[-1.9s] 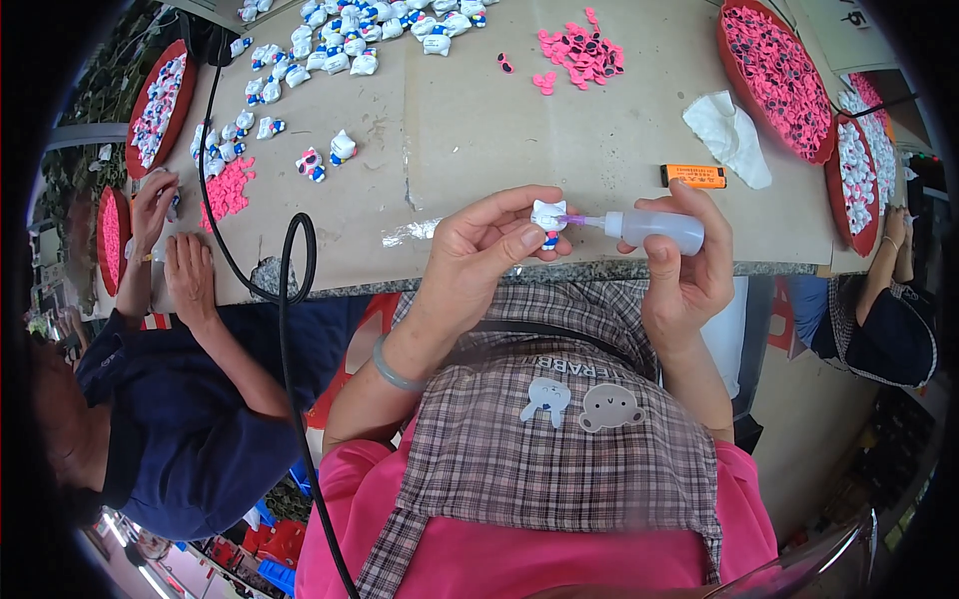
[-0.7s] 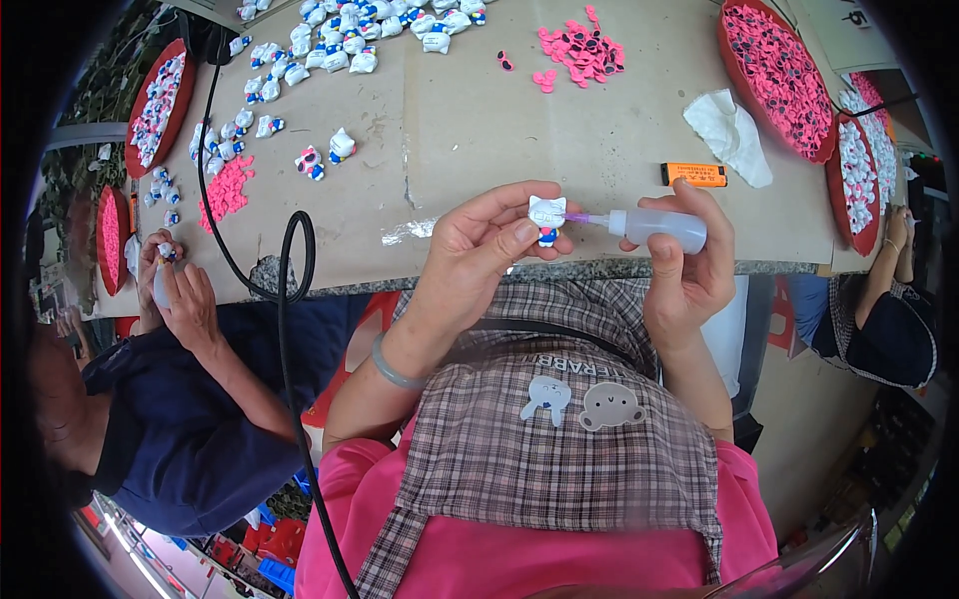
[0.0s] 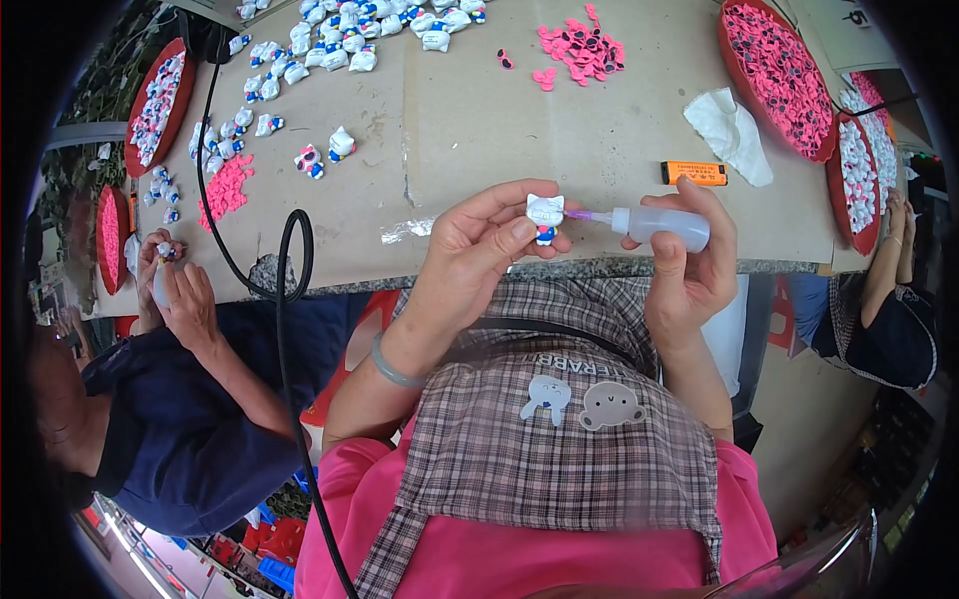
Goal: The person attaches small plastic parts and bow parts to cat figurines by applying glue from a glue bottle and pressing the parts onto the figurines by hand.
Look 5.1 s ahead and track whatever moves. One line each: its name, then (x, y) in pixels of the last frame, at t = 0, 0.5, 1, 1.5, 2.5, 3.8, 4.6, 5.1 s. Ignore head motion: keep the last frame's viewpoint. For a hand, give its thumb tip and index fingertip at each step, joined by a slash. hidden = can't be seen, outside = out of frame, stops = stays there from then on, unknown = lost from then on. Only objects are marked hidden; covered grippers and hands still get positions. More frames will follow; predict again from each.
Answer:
clear glue bottle with purple nozzle: (662, 228) (659, 226) (656, 226) (654, 224) (574, 66) (615, 182) (596, 221) (598, 222)
white and blue cat figurine: (544, 217) (541, 211) (545, 214) (543, 211) (525, 216) (527, 202) (532, 215) (524, 219)
tiny pink plastic sunglasses: (505, 60) (505, 60) (505, 60) (505, 60) (505, 60) (541, 208) (540, 225) (528, 231)
left hand: (532, 218)/(554, 188) (526, 212)/(547, 176) (531, 215)/(552, 177) (529, 213)/(553, 178) (509, 217)/(534, 185) (519, 220)/(526, 177) (530, 229)/(538, 193) (513, 227)/(529, 196)
right hand: (661, 234)/(684, 179) (656, 231)/(678, 179) (655, 228)/(675, 176) (650, 228)/(670, 176) (549, 70)/(550, 58) (561, 211)/(578, 178) (558, 222)/(578, 192) (545, 230)/(553, 203)

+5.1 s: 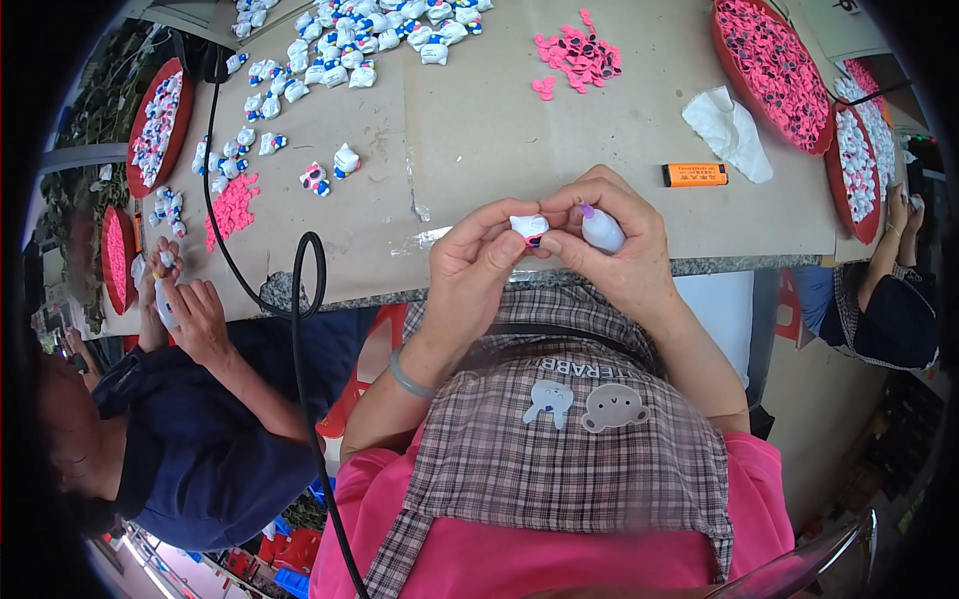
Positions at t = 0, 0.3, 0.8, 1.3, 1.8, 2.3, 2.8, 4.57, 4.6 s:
clear glue bottle with purple nozzle: (601, 229) (594, 242) (590, 235) (585, 232) (586, 226) (628, 207) (626, 206) (654, 224) (654, 225)
white and blue cat figurine: (529, 229) (533, 234) (533, 226) (533, 222) (528, 221) (438, 199) hidden (343, 183) (343, 183)
white and blue cat figurine: (435, 54) (435, 54) (435, 54) (435, 54) (435, 54) (435, 54) (435, 54) (541, 209) (541, 209)
tiny pink plastic sunglasses: (533, 241) (539, 246) (534, 238) (535, 235) (536, 232) (439, 197) hidden hidden hidden
left hand: (518, 238)/(533, 207) (525, 244)/(534, 211) (531, 243)/(531, 202) (532, 240)/(531, 202) (526, 237)/(525, 199) (437, 208)/(442, 170) (428, 76)/(417, 46) (533, 222)/(534, 184) (533, 222)/(534, 185)
right hand: (550, 239)/(556, 212) (550, 243)/(554, 219) (551, 236)/(556, 215) (548, 230)/(555, 212) (548, 228)/(550, 212) (583, 210)/(577, 184) (583, 208)/(578, 186) (637, 235)/(671, 177) (636, 236)/(671, 178)

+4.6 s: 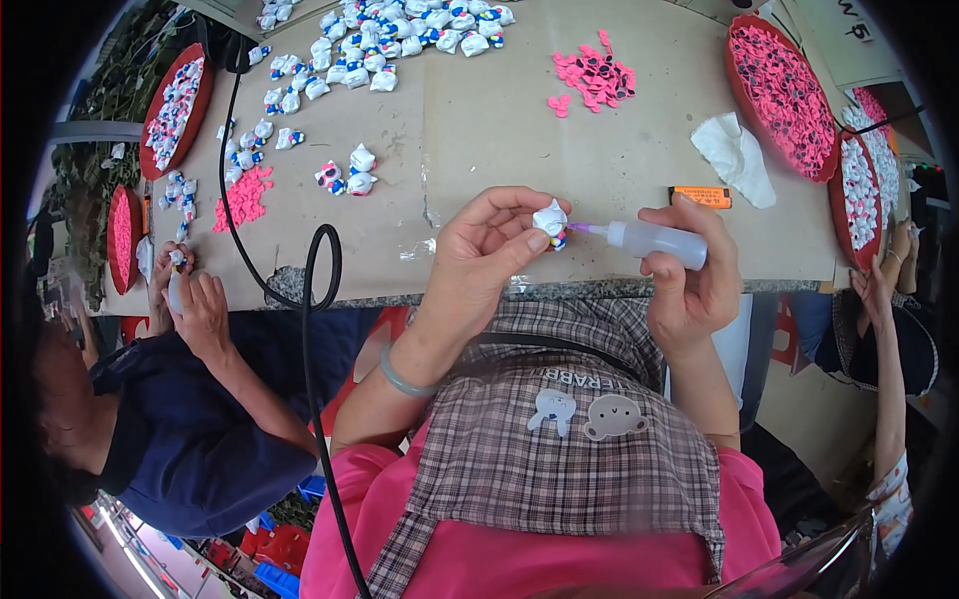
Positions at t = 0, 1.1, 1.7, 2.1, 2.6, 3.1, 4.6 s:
clear glue bottle with purple nozzle: (659, 244) (647, 241) (645, 243) (647, 240) (653, 242) (656, 243) (588, 104)
white and blue cat figurine: (551, 223) (552, 222) (555, 222) (553, 222) (551, 223) (548, 225) (530, 223)
right hand: (641, 254)/(678, 200) (625, 255)/(664, 200) (624, 256)/(663, 202) (623, 254)/(664, 199) (632, 256)/(671, 203) (636, 254)/(674, 205) (591, 106)/(584, 92)

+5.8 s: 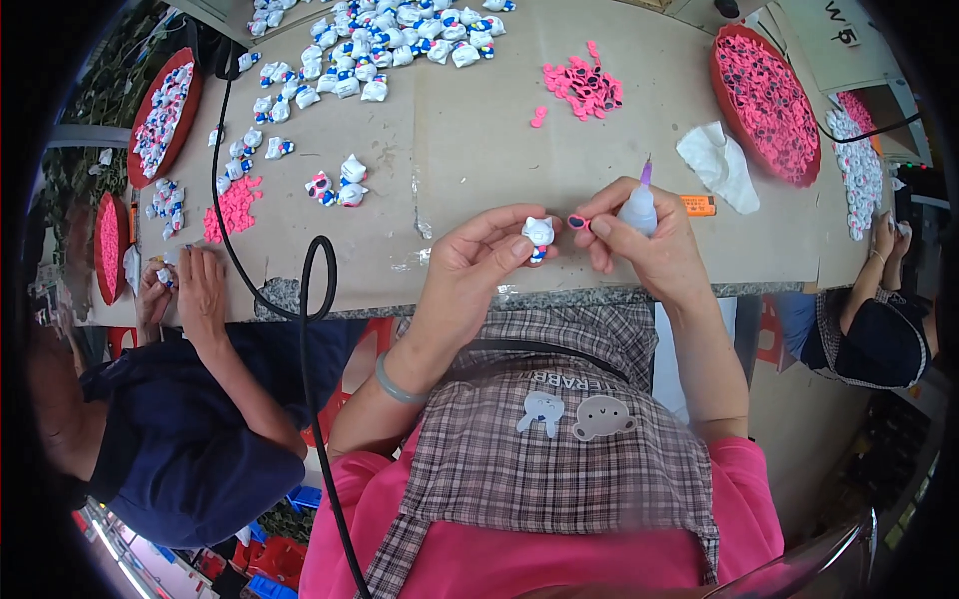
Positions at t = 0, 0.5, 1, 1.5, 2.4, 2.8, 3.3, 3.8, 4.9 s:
clear glue bottle with purple nozzle: (638, 210) (625, 239) (618, 241) (609, 253) (593, 261) (597, 263) (598, 243) stops
white and blue cat figurine: (375, 90) (375, 90) (375, 90) (375, 90) (375, 90) (375, 90) (375, 90) (375, 90) (391, 210)
tiny pink plastic sunglasses: (580, 223) (560, 251) (557, 253) (550, 262) (550, 258) (548, 263) (530, 245) hidden hidden
left hand: (525, 238)/(541, 209) (538, 254)/(547, 217) (543, 260)/(551, 224) (545, 266)/(553, 231) (542, 262)/(548, 235) (536, 266)/(542, 238) (516, 251)/(518, 220) (352, 156)/(344, 129) (401, 228)/(387, 199)
right hand: (593, 218)/(582, 216) (580, 245)/(576, 237) (572, 247)/(582, 241) (562, 255)/(580, 240) (556, 256)/(566, 246) (558, 260)/(559, 244) (557, 251)/(552, 226) (567, 248)/(562, 227) (563, 248)/(559, 230)

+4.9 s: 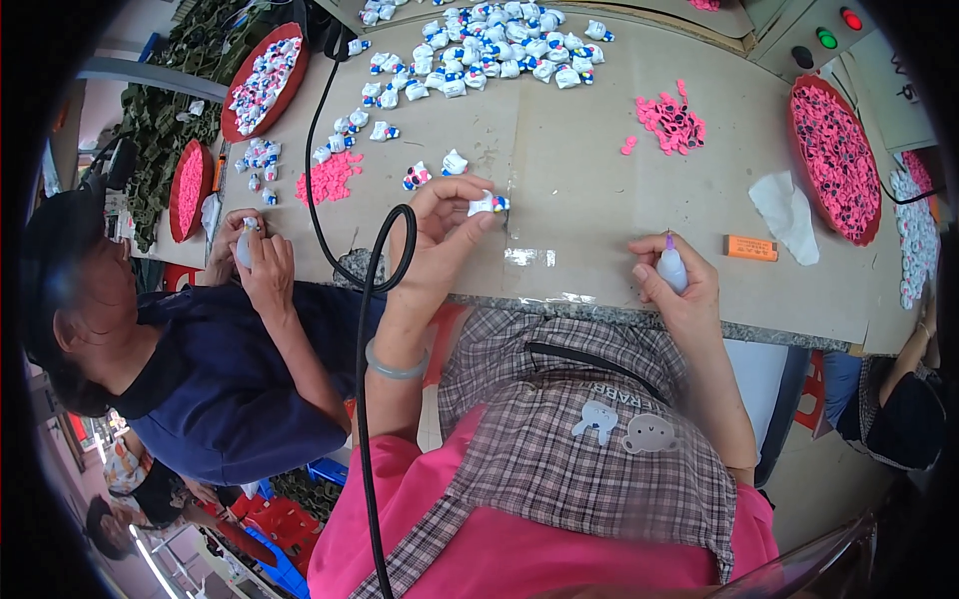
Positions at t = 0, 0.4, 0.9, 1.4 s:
clear glue bottle with purple nozzle: (671, 268) (677, 256) (710, 247) (708, 281)
white and blue cat figurine: (487, 205) (567, 226) (604, 246) (608, 252)
left hand: (493, 223)/(485, 194) (566, 244)/(565, 193) (594, 248)/(610, 219) (604, 270)/(611, 227)
right hand: (636, 268)/(634, 250) (666, 261)/(667, 228) (703, 251)/(714, 210) (699, 284)/(728, 237)

